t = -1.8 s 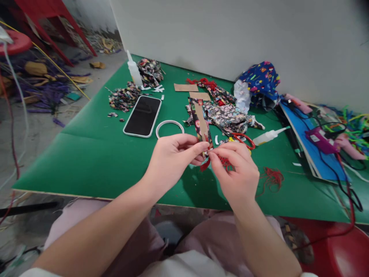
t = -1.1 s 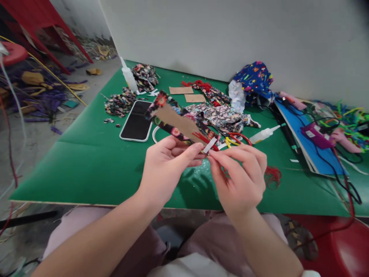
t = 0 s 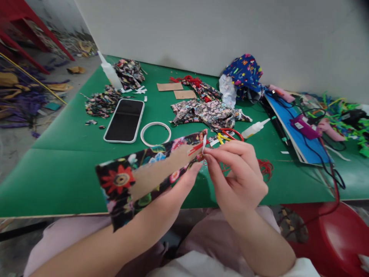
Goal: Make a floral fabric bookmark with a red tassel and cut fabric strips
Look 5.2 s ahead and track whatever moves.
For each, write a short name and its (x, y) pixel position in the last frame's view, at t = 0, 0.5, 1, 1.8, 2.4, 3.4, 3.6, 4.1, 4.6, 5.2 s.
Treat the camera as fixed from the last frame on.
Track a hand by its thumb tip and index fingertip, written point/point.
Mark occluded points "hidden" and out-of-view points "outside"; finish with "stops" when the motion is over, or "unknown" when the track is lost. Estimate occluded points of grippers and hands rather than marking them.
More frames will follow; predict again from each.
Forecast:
floral cardboard bookmark with red tassel: (156, 175) (153, 168) (153, 158) (164, 135) (166, 134) (180, 156) (187, 161) (195, 163) (198, 161) (201, 178)
white tape backing strip: (204, 143) (205, 144) (205, 144) (201, 153) hidden hidden hidden (203, 145) hidden hidden
right hand: (208, 157)/(206, 152) (210, 154)/(206, 152) (211, 153)/(207, 152) (205, 155)/(207, 143) (202, 151)/(203, 153) (207, 151)/(208, 153) (199, 162)/(201, 161) (207, 154)/(200, 150) (207, 157)/(203, 155) (207, 159)/(200, 155)

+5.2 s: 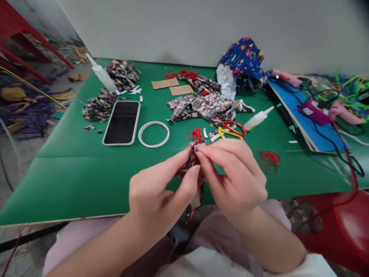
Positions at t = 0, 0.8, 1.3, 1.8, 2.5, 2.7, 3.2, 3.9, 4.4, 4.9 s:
floral cardboard bookmark with red tassel: (196, 177) (191, 171) (191, 177) (190, 180) (188, 161) stops
left hand: (193, 167)/(202, 149) (184, 162)/(195, 155) (183, 162)/(193, 156) (181, 158)/(191, 153) (182, 164)/(191, 155) (182, 164)/(192, 154) (184, 166)/(194, 155) (183, 165)/(193, 156) stops
right hand: (201, 156)/(193, 153) (194, 163)/(189, 158) (198, 159)/(191, 157) (193, 160)/(188, 157) (192, 164)/(188, 160) (194, 165)/(187, 161) (194, 166)/(189, 160) (195, 167)/(187, 162) (192, 163)/(186, 158) (193, 166)/(187, 160)

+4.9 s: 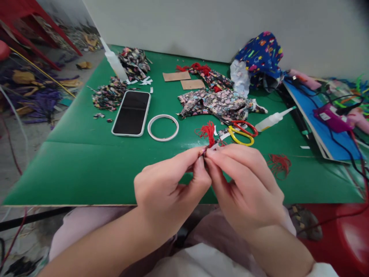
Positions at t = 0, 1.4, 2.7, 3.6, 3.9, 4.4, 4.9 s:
floral cardboard bookmark with red tassel: (206, 160) (209, 160) (207, 156) (206, 171) (203, 171) (153, 133) (52, 110)
white tape backing strip: (214, 147) (216, 150) hidden (211, 144) (221, 138) (239, 120) (137, 43)
left hand: (198, 159)/(209, 151) (201, 159)/(211, 153) (197, 154)/(209, 146) (194, 149)/(206, 146) (190, 145)/(199, 142) (127, 104)/(136, 104) outside/(0, 83)
right hand: (210, 163)/(207, 156) (215, 158)/(211, 158) (210, 156)/(210, 152) (222, 149)/(221, 152) (226, 143)/(227, 145) (242, 123)/(242, 124) (146, 42)/(148, 50)

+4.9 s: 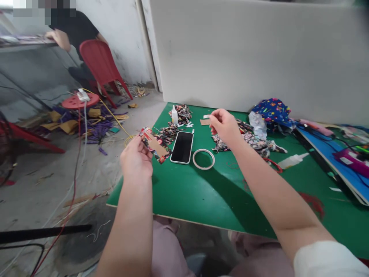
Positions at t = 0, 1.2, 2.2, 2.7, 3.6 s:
floral cardboard bookmark with red tassel: (155, 145) (195, 145) (227, 184) stops
left hand: (142, 138)/(145, 134) (177, 150)/(170, 141) (236, 212)/(238, 222) (242, 245)/(242, 249) (258, 215)/(258, 220)
right hand: (212, 116)/(211, 118) (214, 147)/(212, 151) (229, 166)/(229, 173) (243, 164)/(241, 161) (285, 176)/(282, 178)

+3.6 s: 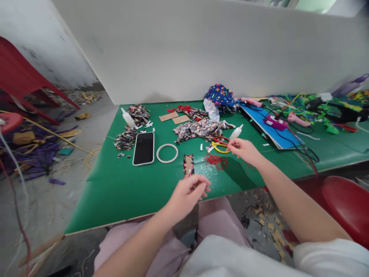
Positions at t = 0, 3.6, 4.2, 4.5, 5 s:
bunch of loose red threads: (217, 161) (231, 167) (251, 159) (253, 163) (262, 154)
left hand: (206, 184)/(209, 187) (160, 238)/(196, 239) (205, 178)/(211, 176) (205, 178)/(208, 177) (197, 192)/(199, 190)
right hand: (228, 147)/(228, 150) (230, 167)/(227, 162) (241, 166)/(238, 160) (231, 170)/(230, 160) (259, 158)/(257, 156)

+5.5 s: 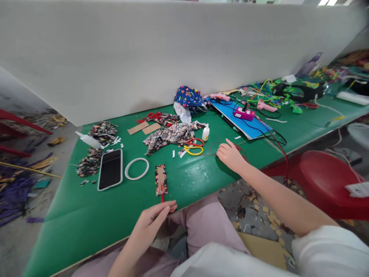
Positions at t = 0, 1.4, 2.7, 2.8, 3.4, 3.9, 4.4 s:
floral cardboard bookmark with red tassel: (161, 180) (161, 180) (136, 198) (136, 198) (128, 201) (114, 203) (114, 203)
bunch of loose red threads: (239, 154) (228, 151) (234, 154) stops
left hand: (170, 206)/(175, 203) (167, 200)/(156, 185) (114, 223)/(115, 207) (108, 226)/(111, 210) (91, 227)/(100, 213) (104, 187)/(107, 172) (174, 159)/(172, 152)
right hand: (218, 153)/(217, 157) (222, 155)/(227, 141) (181, 168)/(178, 167) (181, 167)/(178, 167) (181, 167)/(179, 168) (181, 167)/(177, 168) (193, 148)/(189, 144)

